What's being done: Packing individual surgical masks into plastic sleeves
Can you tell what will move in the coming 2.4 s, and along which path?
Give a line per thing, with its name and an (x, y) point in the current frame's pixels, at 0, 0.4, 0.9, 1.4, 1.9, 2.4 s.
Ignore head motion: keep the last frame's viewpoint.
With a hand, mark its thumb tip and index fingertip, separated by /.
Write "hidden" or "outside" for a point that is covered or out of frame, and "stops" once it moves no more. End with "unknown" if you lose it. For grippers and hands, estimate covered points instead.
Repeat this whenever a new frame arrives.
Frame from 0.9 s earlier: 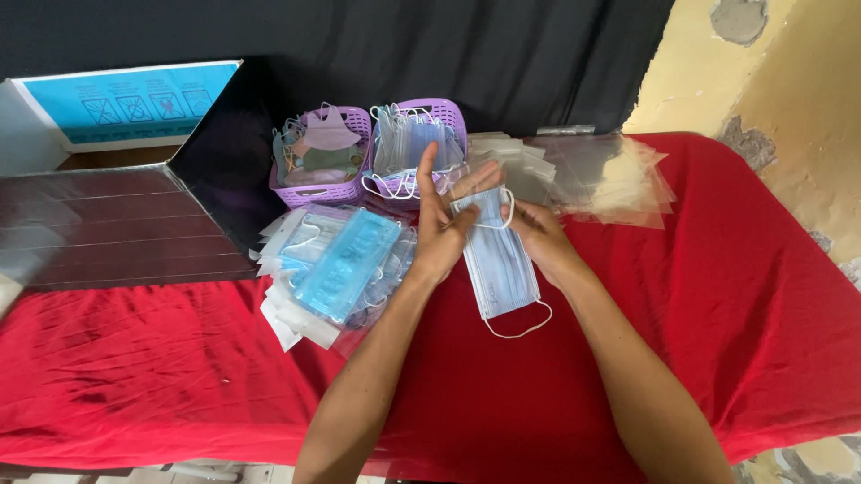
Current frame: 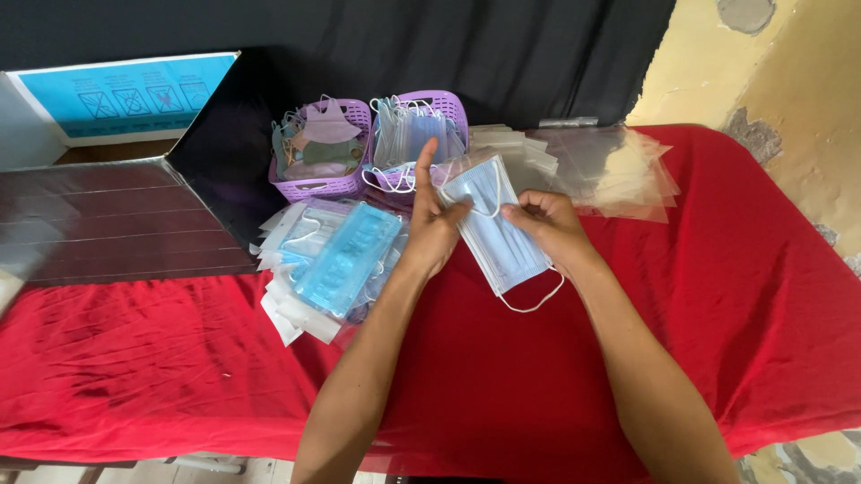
light blue surgical mask: (500, 226) (505, 228) (493, 228) (481, 218) (473, 206) (465, 211)
clear plastic sleeve with white header: (467, 175) (465, 177) (442, 168) (460, 187) (457, 183) (450, 194)
left hand: (467, 200)/(428, 136) (468, 187)/(437, 132) (432, 172)/(424, 138) (447, 184)/(444, 142) (447, 188)/(447, 170) (434, 177)/(427, 154)
right hand: (504, 210)/(511, 216) (511, 204)/(512, 211) (508, 205)/(519, 224) (493, 226)/(495, 230) (493, 229)/(493, 216) (498, 235)/(498, 228)

